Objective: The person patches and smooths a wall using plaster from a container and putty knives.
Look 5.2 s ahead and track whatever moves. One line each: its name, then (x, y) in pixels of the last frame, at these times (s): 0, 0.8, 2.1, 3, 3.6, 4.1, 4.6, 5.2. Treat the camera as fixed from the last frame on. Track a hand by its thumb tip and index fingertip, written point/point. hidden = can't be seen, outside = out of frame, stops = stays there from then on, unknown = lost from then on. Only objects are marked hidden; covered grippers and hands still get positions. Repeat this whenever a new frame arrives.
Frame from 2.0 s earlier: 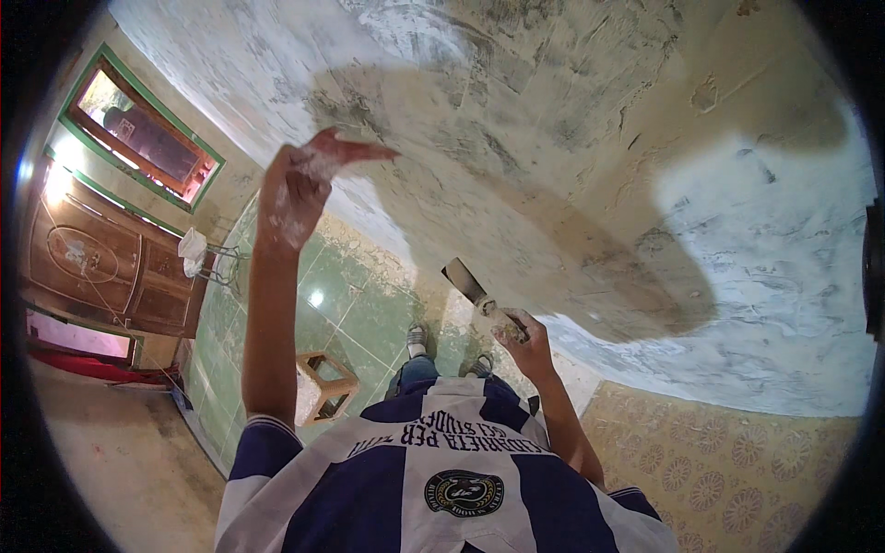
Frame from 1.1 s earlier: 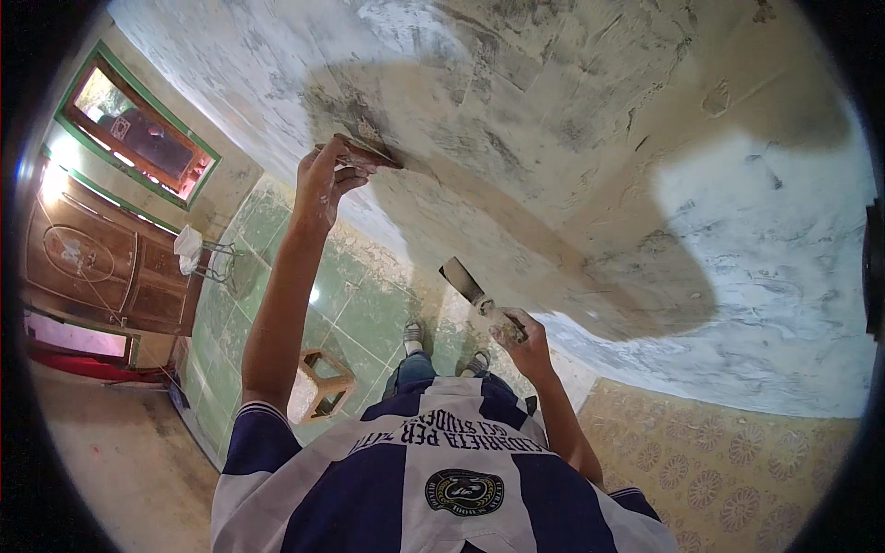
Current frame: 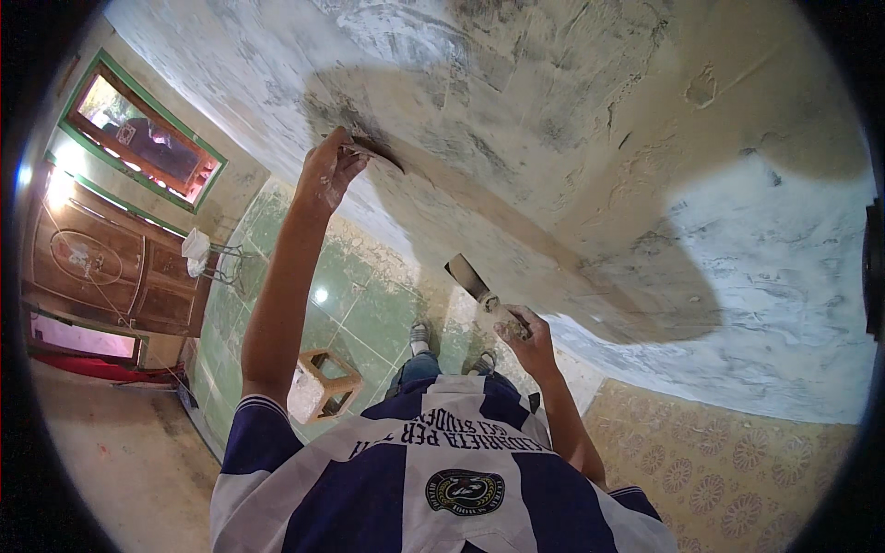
red plastic scraper: (371, 152) (350, 207) (334, 196) (327, 190) (335, 181) (345, 186) (343, 188) (334, 187)
metal putty knife: (485, 296) (481, 294) (420, 202) (421, 194) (415, 193) (415, 196) (416, 191) (427, 197)
left hand: (340, 130)/(349, 136) (313, 205)/(329, 197) (313, 201)/(318, 198) (310, 197)/(313, 194) (317, 189)/(321, 188) (326, 192)/(328, 190) (323, 193)/(326, 191) (317, 194)/(320, 194)
right hand: (497, 327)/(503, 309) (493, 326)/(498, 308) (403, 225)/(420, 212) (405, 211)/(414, 202) (400, 205)/(404, 208) (397, 211)/(404, 211) (400, 209)/(406, 209) (409, 212)/(417, 212)

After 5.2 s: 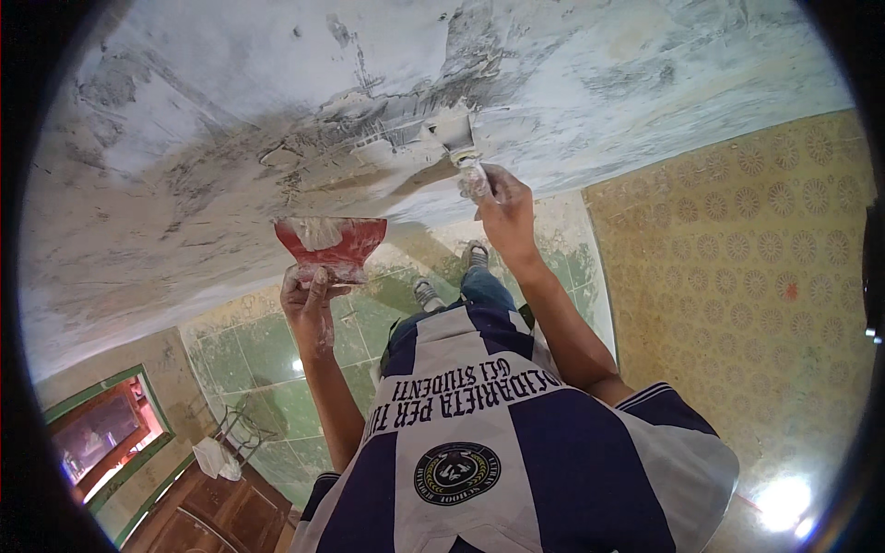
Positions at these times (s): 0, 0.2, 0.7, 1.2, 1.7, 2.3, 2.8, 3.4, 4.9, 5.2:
red plastic scraper: (329, 246) (333, 244) (341, 250) (369, 255) (388, 274) (394, 293) (362, 282) (373, 287) (428, 209) (434, 184)
metal putty knife: (463, 155) (455, 157) (469, 153) (501, 186) (485, 220) (445, 280) (480, 285) (472, 244) (510, 218) (519, 215)
left hand: (319, 273)/(320, 269) (320, 273)/(320, 267) (325, 276)/(327, 270) (342, 281)/(346, 273) (343, 283)/(350, 265) (351, 287)/(359, 271) (326, 289)/(333, 284) (339, 295)/(341, 291) (376, 231)/(383, 236) (395, 203)/(403, 217)
right hand: (464, 184)/(458, 179) (464, 184)/(460, 178) (478, 178)/(474, 172) (516, 209)/(527, 189) (516, 230)/(537, 204) (468, 273)/(466, 279) (504, 276)/(506, 272) (506, 239)/(515, 225) (542, 225)/(537, 206) (549, 216)/(541, 197)

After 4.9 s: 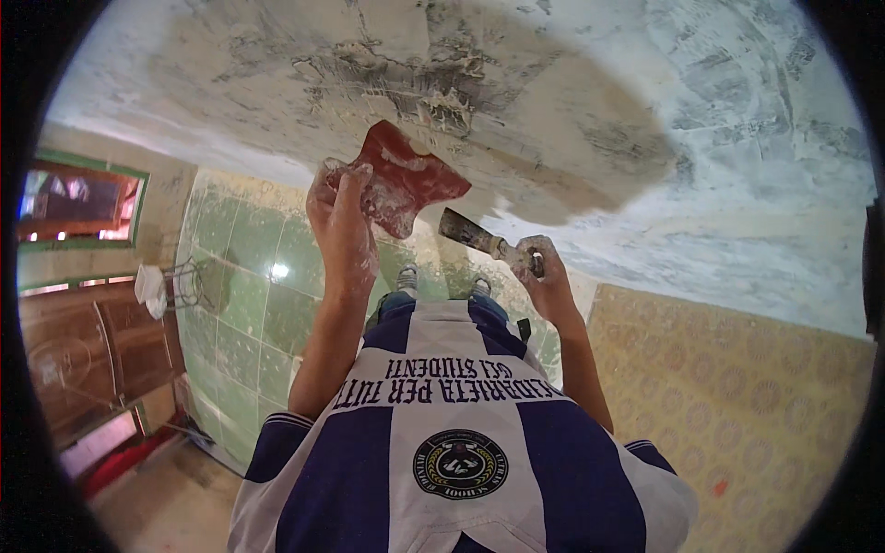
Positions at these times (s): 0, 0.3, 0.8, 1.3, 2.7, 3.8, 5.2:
red plastic scraper: (402, 177) (419, 160) (430, 141) (429, 107) (404, 143) (421, 94) (401, 132)
metal putty knife: (491, 245) (501, 247) (521, 252) (527, 253) (537, 264) (536, 261) (540, 255)
left hand: (352, 168)/(354, 175) (376, 154)/(376, 168) (379, 123)/(384, 133) (369, 59)/(373, 60) (337, 102)/(349, 115) (365, 37)/(374, 52) (348, 93)/(355, 106)
right hand: (515, 268)/(522, 249) (528, 265)/(531, 244) (545, 266)/(546, 248) (552, 267)/(553, 248) (561, 283)/(563, 267) (560, 276)/(565, 262) (561, 273)/(566, 259)

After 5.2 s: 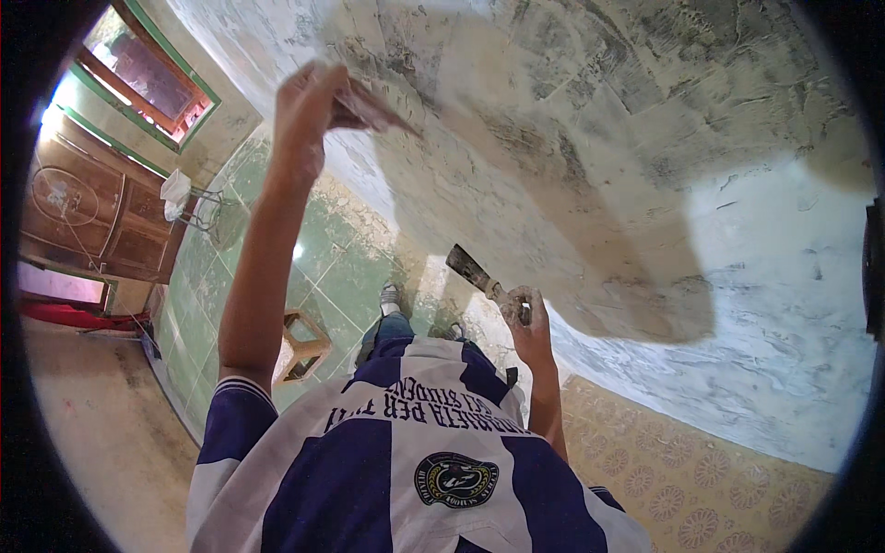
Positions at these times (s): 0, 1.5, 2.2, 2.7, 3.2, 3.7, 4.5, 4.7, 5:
red plastic scraper: (371, 108) (409, 122) (387, 148) (394, 134) (395, 123) (393, 99) (372, 201) (379, 211) (367, 188)
metal putty knife: (488, 285) (493, 285) (491, 284) (492, 283) (493, 282) (491, 280) (448, 275) (436, 266) (417, 254)
left hand: (343, 70)/(347, 82) (384, 85)/(384, 93) (369, 112)/(369, 123) (368, 101)/(368, 108) (363, 88)/(361, 97) (352, 63)/(348, 73) (361, 232)/(351, 216) (362, 231)/(350, 223) (357, 205)/(355, 201)
right hand: (503, 308)/(512, 297) (508, 308)/(518, 298) (508, 307)/(517, 296) (508, 307)/(518, 296) (509, 304)/(518, 295) (507, 303)/(516, 292) (462, 278)/(454, 272) (406, 271)/(421, 245) (402, 254)/(430, 228)

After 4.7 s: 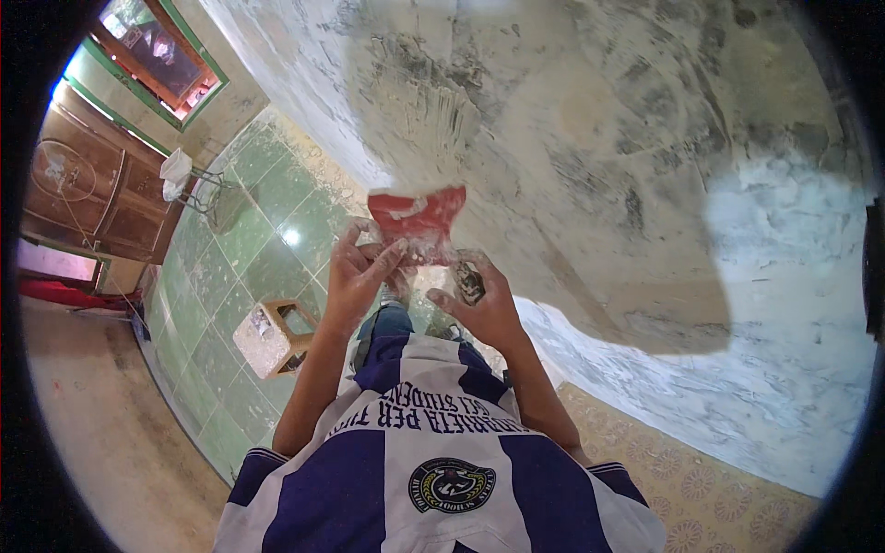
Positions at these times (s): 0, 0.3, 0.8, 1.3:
red plastic scraper: (416, 224) (401, 197) (424, 190) (417, 195)
metal putty knife: (467, 283) (445, 267) (419, 234) (395, 205)
left hand: (398, 244)/(383, 233) (390, 214)/(387, 209) (409, 199)/(416, 183) (377, 211)/(381, 227)
right hand: (438, 287)/(452, 260) (430, 267)/(459, 242) (443, 236)/(464, 216) (406, 226)/(427, 223)

